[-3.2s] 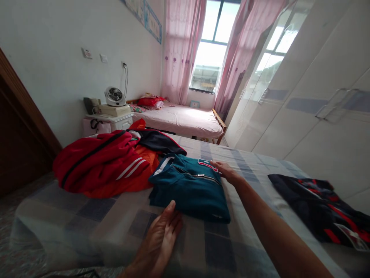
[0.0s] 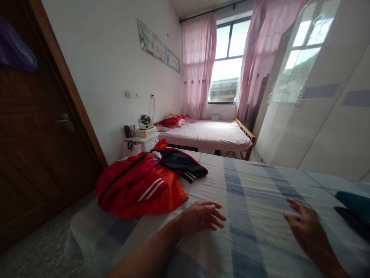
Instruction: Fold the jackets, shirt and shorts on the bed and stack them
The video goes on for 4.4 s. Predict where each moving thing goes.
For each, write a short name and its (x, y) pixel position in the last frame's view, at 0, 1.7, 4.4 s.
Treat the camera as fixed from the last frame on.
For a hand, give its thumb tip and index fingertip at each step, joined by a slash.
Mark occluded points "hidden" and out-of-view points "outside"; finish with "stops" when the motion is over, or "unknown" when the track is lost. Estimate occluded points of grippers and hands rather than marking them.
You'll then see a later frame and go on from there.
red, white and navy track jacket: (142, 174) (212, 234) (243, 203)
left hand: (216, 206)/(223, 208) outside (187, 197)/(184, 192)
right hand: (286, 210)/(285, 200) (276, 215)/(269, 209) (355, 246)/(363, 242)

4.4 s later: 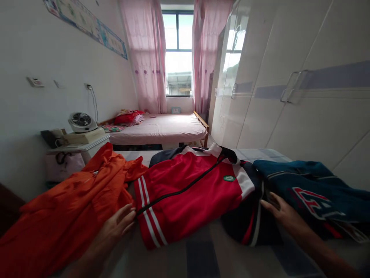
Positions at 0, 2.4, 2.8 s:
red, white and navy track jacket: (194, 193) (185, 225) (194, 219)
left hand: (134, 210)/(133, 204) (102, 222)/(103, 220) (124, 223)/(128, 211)
right hand: (262, 197)/(266, 191) (225, 166)/(224, 164) (224, 169)/(225, 168)

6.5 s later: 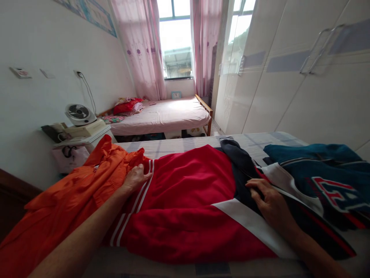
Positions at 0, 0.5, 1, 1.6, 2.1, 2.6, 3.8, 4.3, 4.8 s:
red, white and navy track jacket: (202, 201) (203, 200) (203, 201) (200, 200) (198, 206) (201, 203) (199, 205) (194, 201) (198, 203)
left hand: (150, 172)/(145, 172) (143, 168)/(144, 167) (166, 212)/(174, 195) (165, 211)/(170, 194) (172, 199)/(175, 184) (203, 177)/(203, 174) (169, 200)/(173, 180) (159, 197)/(164, 187) (169, 221)/(174, 202)
right hand: (252, 189)/(246, 186) (251, 190)/(245, 188) (225, 186)/(217, 174) (241, 150)/(240, 150) (260, 212)/(244, 198) (301, 218)/(277, 195) (287, 215)/(263, 191) (289, 220)/(265, 196) (245, 215)/(234, 192)

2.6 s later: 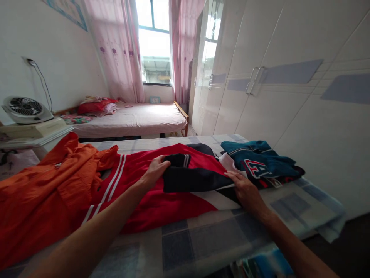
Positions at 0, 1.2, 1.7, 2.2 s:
left hand: (172, 163)/(173, 162) (141, 180)/(147, 168) (132, 181)/(138, 176) (141, 202)/(147, 187)
right hand: (236, 185)/(224, 173) (229, 185)/(216, 172) (230, 188)/(217, 175) (201, 187)/(195, 172)

